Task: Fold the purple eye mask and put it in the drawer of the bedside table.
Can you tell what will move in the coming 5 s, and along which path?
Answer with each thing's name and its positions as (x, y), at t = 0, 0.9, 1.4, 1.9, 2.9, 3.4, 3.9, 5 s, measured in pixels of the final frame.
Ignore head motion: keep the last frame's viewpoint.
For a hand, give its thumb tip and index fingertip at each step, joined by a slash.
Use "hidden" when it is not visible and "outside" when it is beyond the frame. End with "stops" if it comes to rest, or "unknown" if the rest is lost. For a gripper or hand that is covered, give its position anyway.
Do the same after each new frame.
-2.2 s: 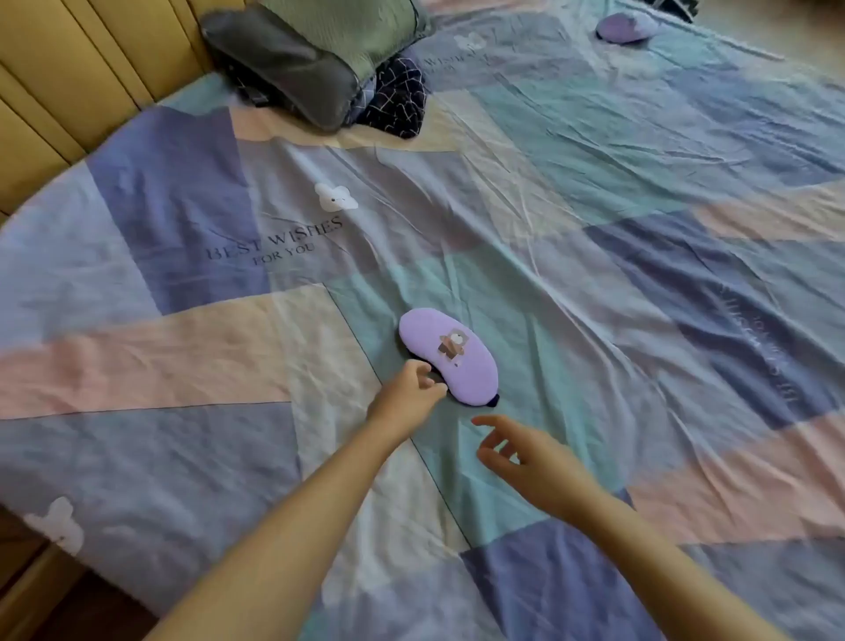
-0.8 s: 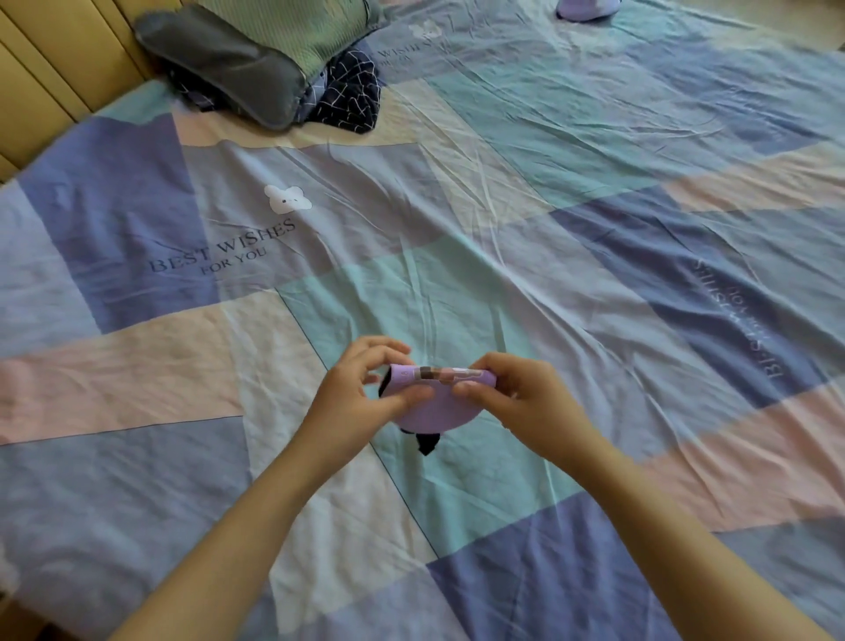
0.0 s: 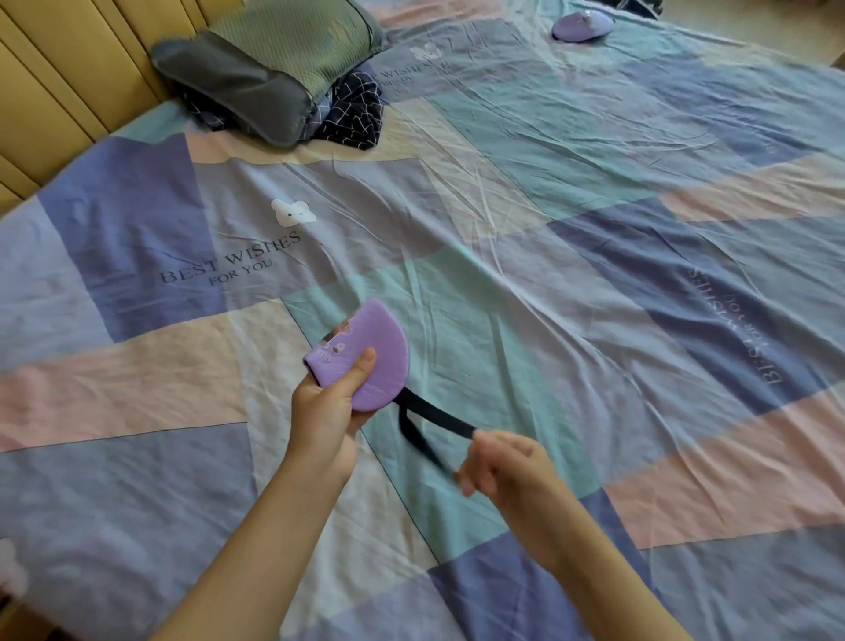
purple eye mask: (362, 354) (379, 374) (434, 414) (463, 434) (432, 412) (337, 433) outside outside
left hand: (370, 350)/(351, 333) (386, 369)/(370, 345) (450, 425)/(451, 383) (467, 407)/(480, 399) (426, 380)/(434, 370) (277, 381)/(295, 381) outside outside
right hand: (467, 442)/(485, 473) (515, 412)/(504, 371) (456, 438)/(472, 370) (461, 448)/(443, 411) (436, 440)/(432, 385) (352, 455)/(336, 400) outside outside

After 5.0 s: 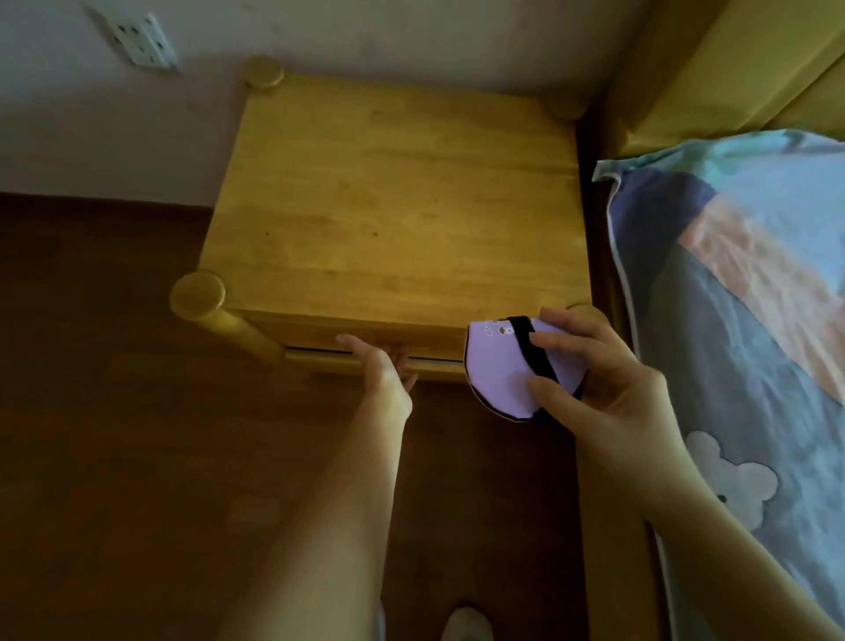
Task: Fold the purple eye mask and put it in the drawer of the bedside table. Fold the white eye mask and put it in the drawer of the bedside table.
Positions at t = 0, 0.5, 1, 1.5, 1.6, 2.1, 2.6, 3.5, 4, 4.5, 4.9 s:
purple eye mask: (519, 366) (503, 376) (482, 394) (445, 394) (449, 391) (451, 379) (464, 395) (464, 395) hidden hidden hidden
wooden bedside table drawer: (383, 340) (385, 356) (379, 371) (382, 387) (382, 387) (382, 387) (382, 387) (382, 387) hidden hidden hidden
left hand: (336, 330)/(389, 341) (378, 351)/(323, 375) (400, 359)/(388, 364) (403, 386)/(394, 386) (405, 386)/(396, 388) (402, 386)/(394, 387) (488, 301)/(482, 257) unknown
right hand: (528, 389)/(527, 343) (514, 396)/(509, 348) (487, 406)/(490, 369) (441, 413)/(446, 379) (439, 417)/(443, 383) (442, 395)/(447, 385) (560, 335)/(542, 277) unknown

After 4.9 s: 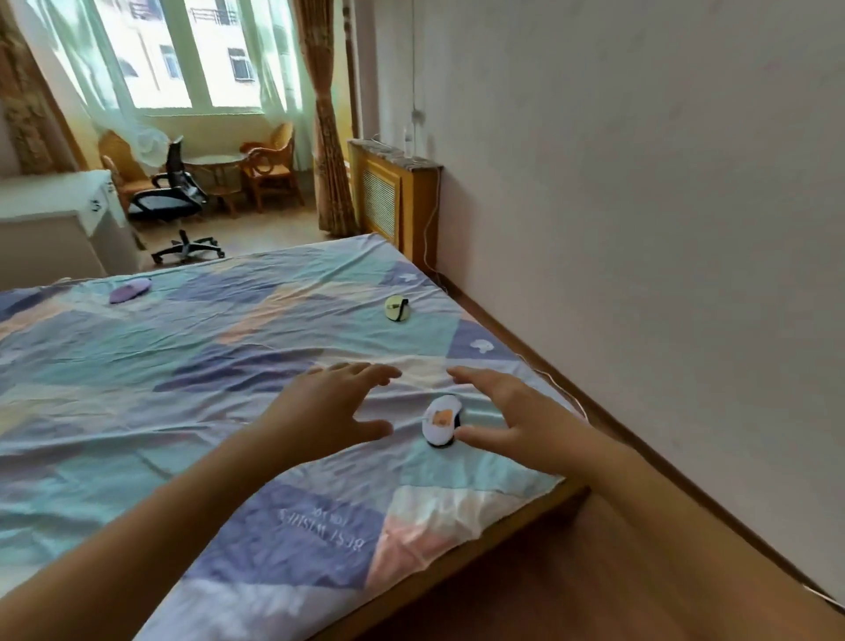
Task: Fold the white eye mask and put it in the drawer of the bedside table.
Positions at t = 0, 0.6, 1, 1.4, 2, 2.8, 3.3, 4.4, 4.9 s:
white capybara eye mask: (441, 420) (441, 420) (441, 420) (444, 416) (440, 374) (428, 363) (422, 364) (415, 364) (405, 365)
left hand: (398, 420)/(408, 363) (438, 386)/(434, 369) (431, 413)/(425, 402) (428, 407)/(429, 399) (444, 367)/(444, 366) (434, 359)/(431, 359) (428, 360)/(425, 360) (421, 361)/(417, 361) (407, 367)/(402, 366)
right hand: (453, 428)/(443, 364) (477, 375)/(473, 356) (456, 412)/(455, 402) (453, 415)/(454, 406) (451, 365)/(448, 367) (435, 382)/(436, 376) (432, 379)/(434, 377) (433, 383)/(431, 381) (461, 363)/(457, 368)

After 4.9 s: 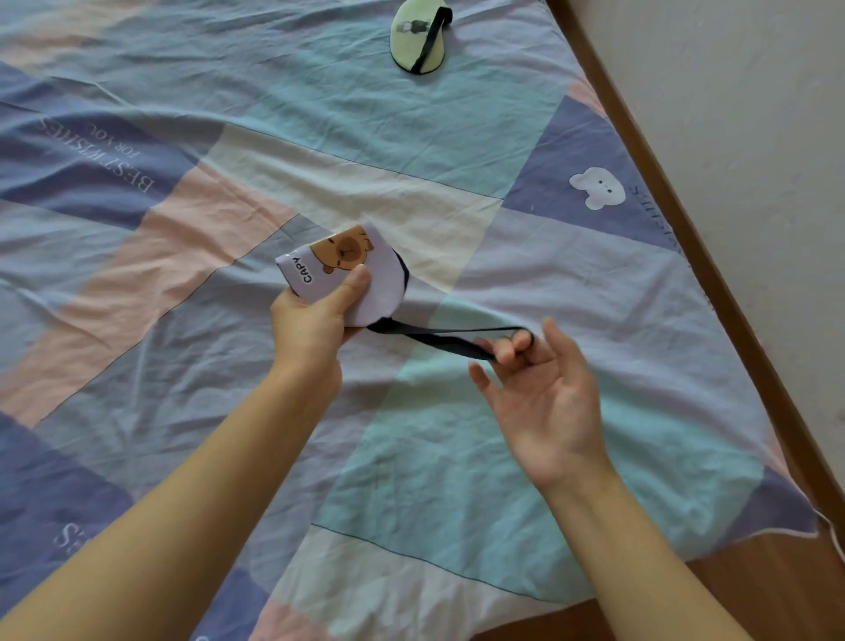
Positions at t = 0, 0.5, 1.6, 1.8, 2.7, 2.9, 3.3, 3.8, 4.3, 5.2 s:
white capybara eye mask: (347, 275) (345, 280) (386, 319) (404, 340) (426, 360) (449, 383) (468, 384) (446, 330) (434, 269) hidden
left hand: (363, 269)/(350, 261) (360, 277)/(349, 266) (401, 317)/(398, 302) (419, 342)/(417, 321) (438, 365)/(443, 339) (460, 393)/(473, 362) (452, 343)/(490, 360) (454, 334)/(441, 292) (360, 208)/(367, 190) unknown
right hand: (537, 319)/(518, 344) (455, 386)/(467, 408) (457, 375)/(471, 319) (445, 376)/(471, 311) (452, 400)/(479, 314) (449, 409)/(475, 314) (473, 379)/(479, 360) (471, 355)/(482, 284) (445, 288)/(434, 250) unknown

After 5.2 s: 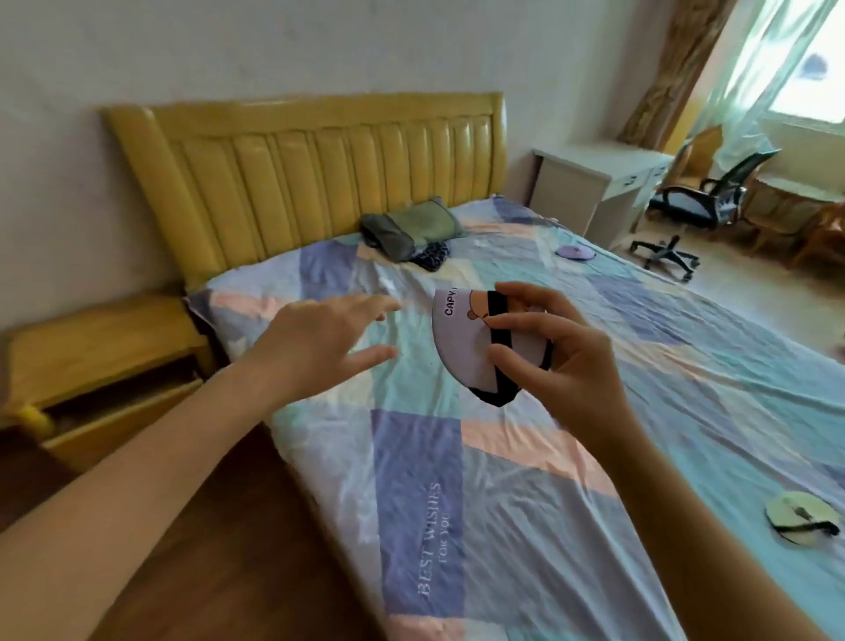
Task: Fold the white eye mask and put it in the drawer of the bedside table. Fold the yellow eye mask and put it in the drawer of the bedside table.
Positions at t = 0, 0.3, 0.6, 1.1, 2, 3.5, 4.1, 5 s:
white capybara eye mask: (486, 342) (201, 295) (5, 308) outside (87, 390) (104, 393) (104, 393) hidden
left hand: (397, 348)/(401, 299) (118, 318)/(124, 273) outside outside (38, 388)/(38, 382) (51, 335)/(55, 327) outside/(6, 183) outside
right hand: (494, 351)/(488, 329) (204, 299)/(192, 278) outside outside (91, 388)/(81, 386) (95, 341)/(78, 330) (46, 198)/(34, 181) outside

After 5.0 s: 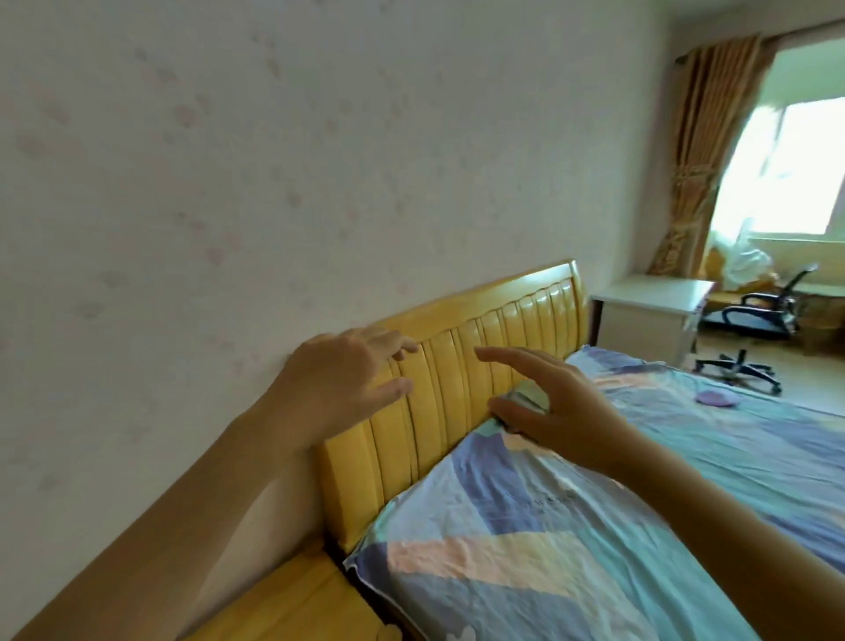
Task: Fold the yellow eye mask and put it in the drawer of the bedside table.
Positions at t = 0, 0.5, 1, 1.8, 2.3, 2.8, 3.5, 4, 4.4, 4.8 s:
left hand: (419, 379)/(422, 343) outside unknown
right hand: (488, 401)/(472, 348) outside unknown

